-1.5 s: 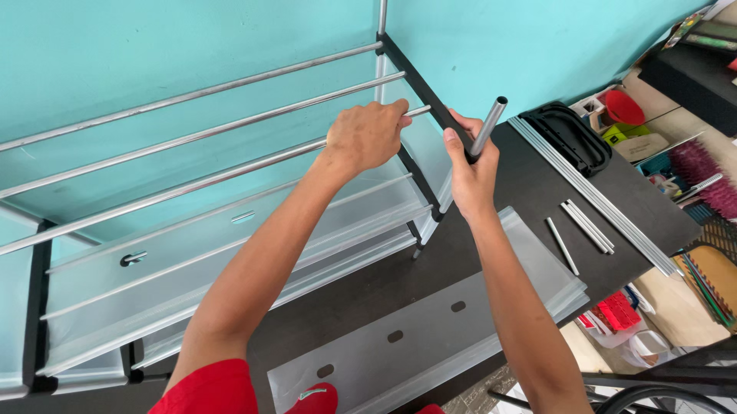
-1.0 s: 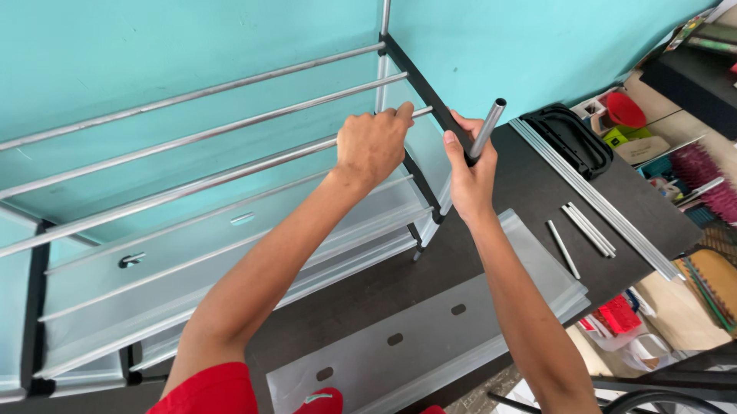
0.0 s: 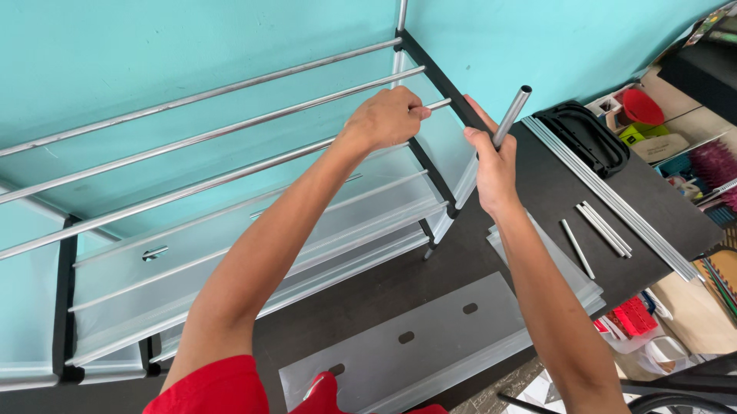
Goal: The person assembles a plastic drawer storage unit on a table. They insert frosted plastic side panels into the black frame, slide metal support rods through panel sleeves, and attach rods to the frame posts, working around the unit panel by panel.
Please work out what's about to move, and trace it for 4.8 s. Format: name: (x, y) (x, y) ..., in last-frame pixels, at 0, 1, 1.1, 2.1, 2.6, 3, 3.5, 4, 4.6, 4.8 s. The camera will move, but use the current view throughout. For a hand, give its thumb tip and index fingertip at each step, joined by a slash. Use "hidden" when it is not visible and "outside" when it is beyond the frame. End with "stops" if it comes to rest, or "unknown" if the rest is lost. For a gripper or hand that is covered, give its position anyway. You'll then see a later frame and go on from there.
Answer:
long metal rod: (242, 174) (212, 206) (212, 206) hidden hidden hidden hidden hidden hidden hidden
left hand: (424, 112)/(419, 119) (271, 292)/(270, 279) (269, 340)/(269, 329) outside outside (570, 367)/(575, 362) (585, 303)/(586, 285) (586, 300)/(584, 282) (566, 309)/(562, 290) (539, 326)/(532, 304)
right hand: (470, 134)/(464, 102) (455, 215)/(470, 191) (454, 253)/(472, 230) outside outside (648, 369)/(636, 359) (672, 272)/(673, 258) (653, 236)/(657, 223) (660, 238)/(662, 230) (654, 253)/(654, 247)

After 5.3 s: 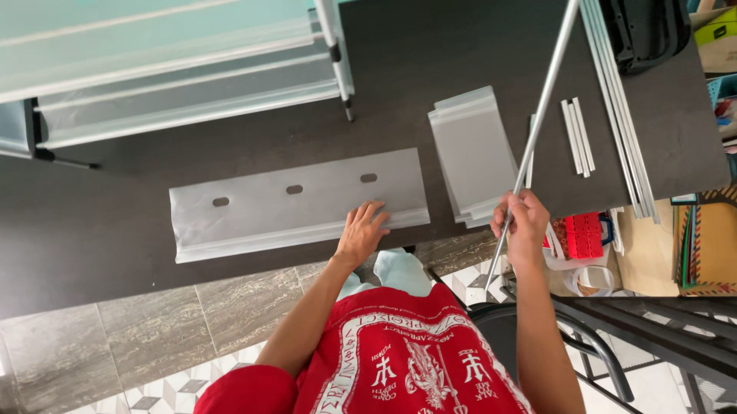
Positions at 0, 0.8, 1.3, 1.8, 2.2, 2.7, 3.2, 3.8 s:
long metal rod: (534, 132) (453, 257) (450, 244) (449, 238) (456, 235) (456, 230) (416, 224) (377, 235)
left hand: (386, 233)/(387, 215) (313, 227)/(313, 219) (267, 232)/(268, 220) (265, 234)/(265, 219) (267, 235)/(266, 219) (272, 240)/(273, 225) (282, 244)/(290, 228) (290, 232)/(301, 222)
right hand: (511, 191)/(505, 200) (442, 254)/(446, 249) (427, 243)/(435, 234) (424, 235)/(430, 227) (426, 234)/(432, 226) (424, 232)/(431, 226) (368, 233)/(371, 221) (358, 239)/(362, 232)

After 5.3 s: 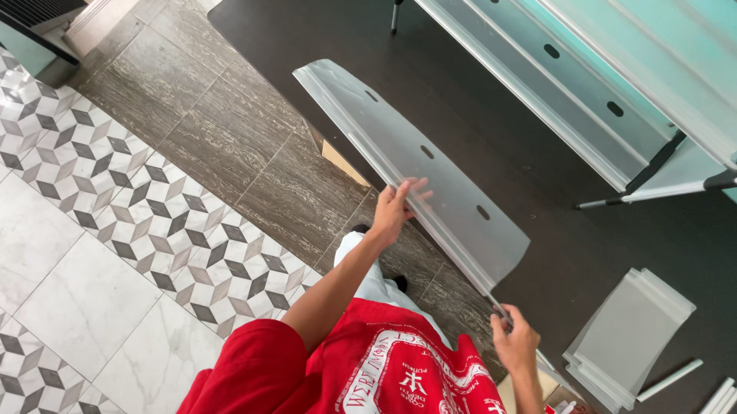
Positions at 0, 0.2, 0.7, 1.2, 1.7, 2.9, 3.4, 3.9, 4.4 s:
long frosted plastic panel with three holes: (412, 170) (427, 174) (405, 156) (434, 173) (463, 164) (487, 215) (476, 205) (481, 161) (508, 86)
long metal rod: (443, 244) (441, 237) (411, 211) (419, 203) (422, 197) (454, 237) (454, 230) (458, 195) (482, 137)
left hand: (405, 182)/(415, 180) (420, 194)/(432, 192) (396, 182)/(408, 180) (420, 190)/(434, 191) (444, 197)/(454, 200) (352, 168)/(330, 145) (335, 167)/(319, 150) (327, 120)/(307, 99) (335, 23)/outside
right hand: (495, 316)/(502, 308) (492, 308)/(503, 299) (512, 307)/(526, 323) (526, 297)/(538, 281) (583, 296)/(560, 285) (611, 333)/(609, 328) (606, 298)/(618, 300) (600, 268)/(609, 262) (469, 126)/(466, 109)

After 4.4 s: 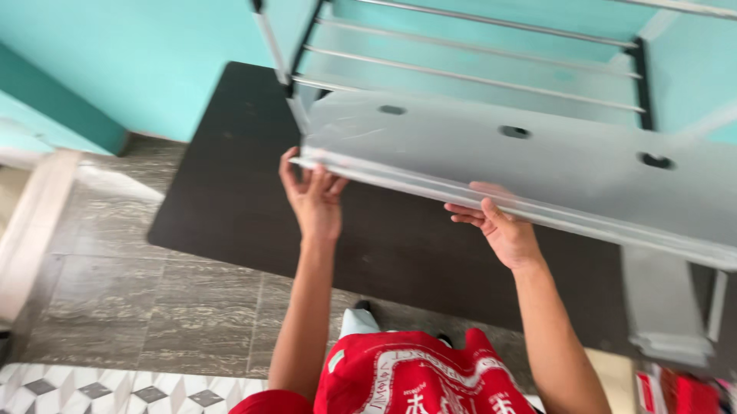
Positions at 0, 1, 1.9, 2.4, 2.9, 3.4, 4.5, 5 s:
long frosted plastic panel with three holes: (512, 164) (477, 55) (443, 9) (445, 15) (488, 33) (469, 19) (386, 46) (386, 46)
long metal rod: (507, 210) (452, 94) (437, 34) (437, 46) (464, 60) (459, 47) (569, 71) hidden
left hand: (319, 167)/(294, 149) (268, 17)/outside (267, 21)/outside (263, 22)/outside (267, 25)/outside (360, 77)/(354, 45) (599, 165)/(599, 146) (475, 198)/(479, 187)
right hand: (488, 203)/(472, 187) (474, 89)/(466, 73) (500, 28)/(502, 54) (482, 48)/(496, 43) (485, 53)/(478, 64) (664, 119)/(647, 108) unknown

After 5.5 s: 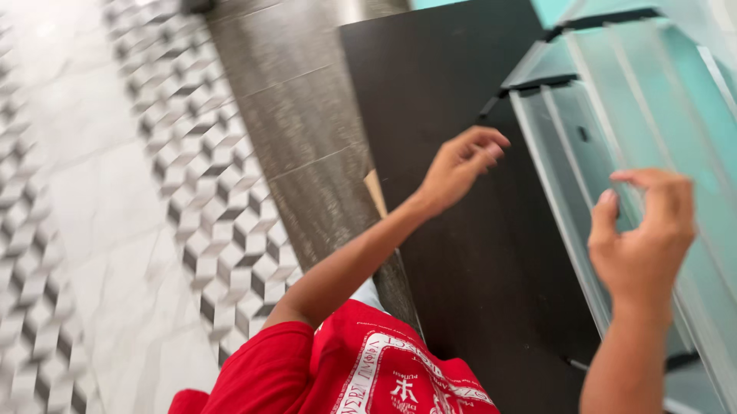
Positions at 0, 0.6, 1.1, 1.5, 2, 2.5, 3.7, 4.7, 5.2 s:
long frosted plastic panel with three holes: (708, 34) (684, 34) (597, 140) (605, 132) (610, 136) (606, 131) (625, 156) (715, 180) (698, 177)
long metal rod: hidden (648, 87) (646, 113) (641, 126) (651, 108) (642, 105) (736, 126) outside outside
left hand: (496, 148)/(505, 142) outside outside outside outside outside (672, 149)/(713, 132) outside outside
right hand: (615, 207)/(621, 195) (661, 101)/(670, 82) (654, 143)/(663, 156) (654, 179)/(673, 185) (664, 161)/(675, 194) (652, 152)/(652, 198) (722, 231)/outside outside outside

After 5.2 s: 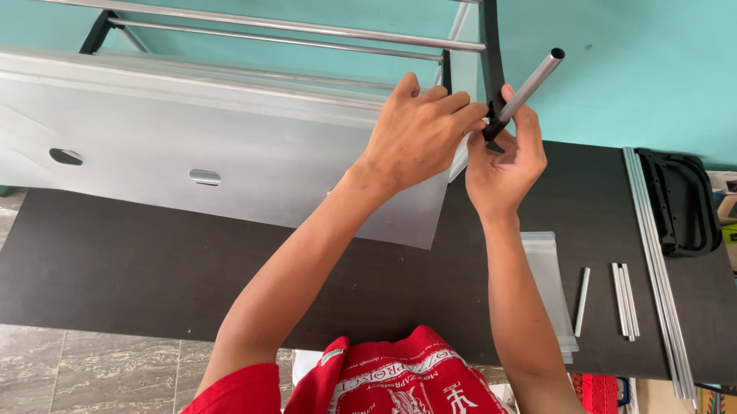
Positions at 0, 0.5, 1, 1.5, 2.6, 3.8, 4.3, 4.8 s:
long frosted plastic panel with three holes: (213, 144) (221, 142) (220, 140) (222, 154) (223, 138) (245, 92) (246, 63) (128, 1)
long metal rod: (230, 87) (242, 81) (231, 76) (251, 74) (177, 109) stops
left hand: (468, 118)/(469, 116) (480, 106)/(473, 104) (473, 107)/(459, 102) (471, 124)/(443, 126) (389, 125)/(385, 74) (279, 109)/(251, 80) (248, 62)/(230, 27) (221, 62)/(191, 32)
right hand: (477, 121)/(502, 89) (478, 124)/(506, 92) (555, 126)/(522, 67) (620, 52)/(580, 39) (538, 193)/(521, 195) (350, 110)/(349, 85) (387, 84)/(357, 56) (329, 72)/(293, 37)

